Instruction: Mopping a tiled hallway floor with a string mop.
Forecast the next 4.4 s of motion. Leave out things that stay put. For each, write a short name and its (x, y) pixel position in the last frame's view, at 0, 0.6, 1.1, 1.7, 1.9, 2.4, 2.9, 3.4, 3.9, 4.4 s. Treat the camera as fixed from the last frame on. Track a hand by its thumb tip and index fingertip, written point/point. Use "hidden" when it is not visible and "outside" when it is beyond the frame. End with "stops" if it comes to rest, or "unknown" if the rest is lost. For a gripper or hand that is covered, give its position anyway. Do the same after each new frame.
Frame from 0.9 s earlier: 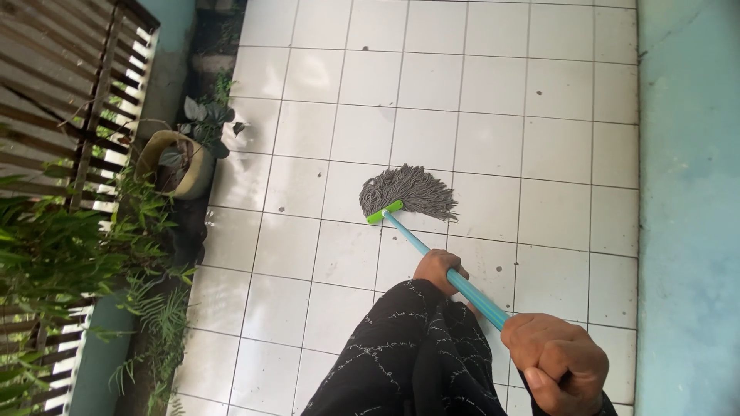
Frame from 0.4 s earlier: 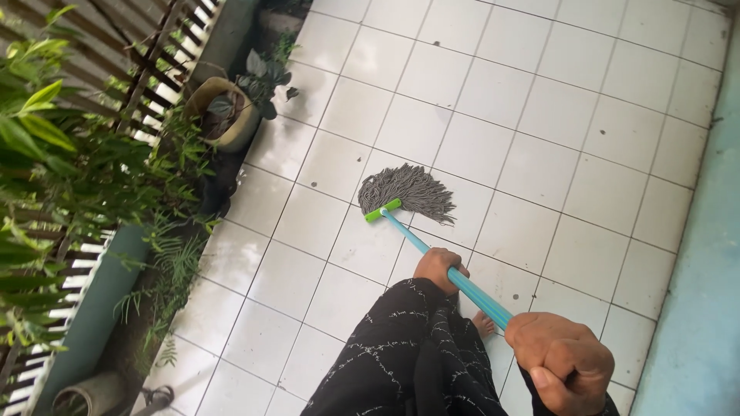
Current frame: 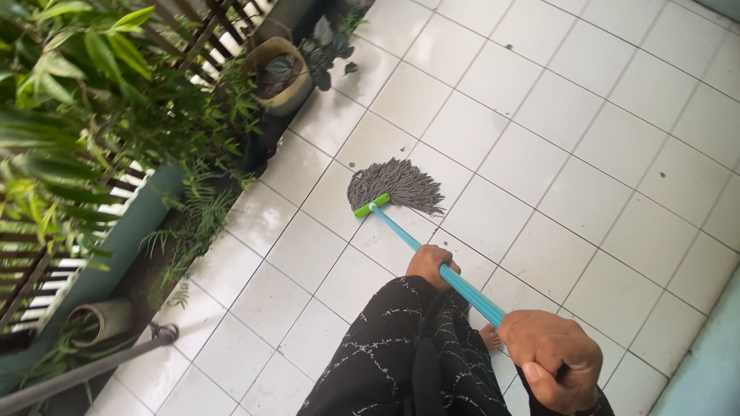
grey string mop with turquoise handle: (384, 216) (329, 230) (362, 233) (450, 250) (483, 266) (567, 333) (627, 401) outside outside outside
left hand: (453, 267)/(445, 270) (414, 262)/(408, 268) (437, 276)/(428, 283) (497, 310)/(486, 314) (519, 332)/(507, 333) (562, 403)/(551, 400) outside outside outside outside
right hand: (528, 368)/(555, 374) (476, 342)/(505, 340) (515, 359)/(549, 371) outside outside outside outside outside outside outside

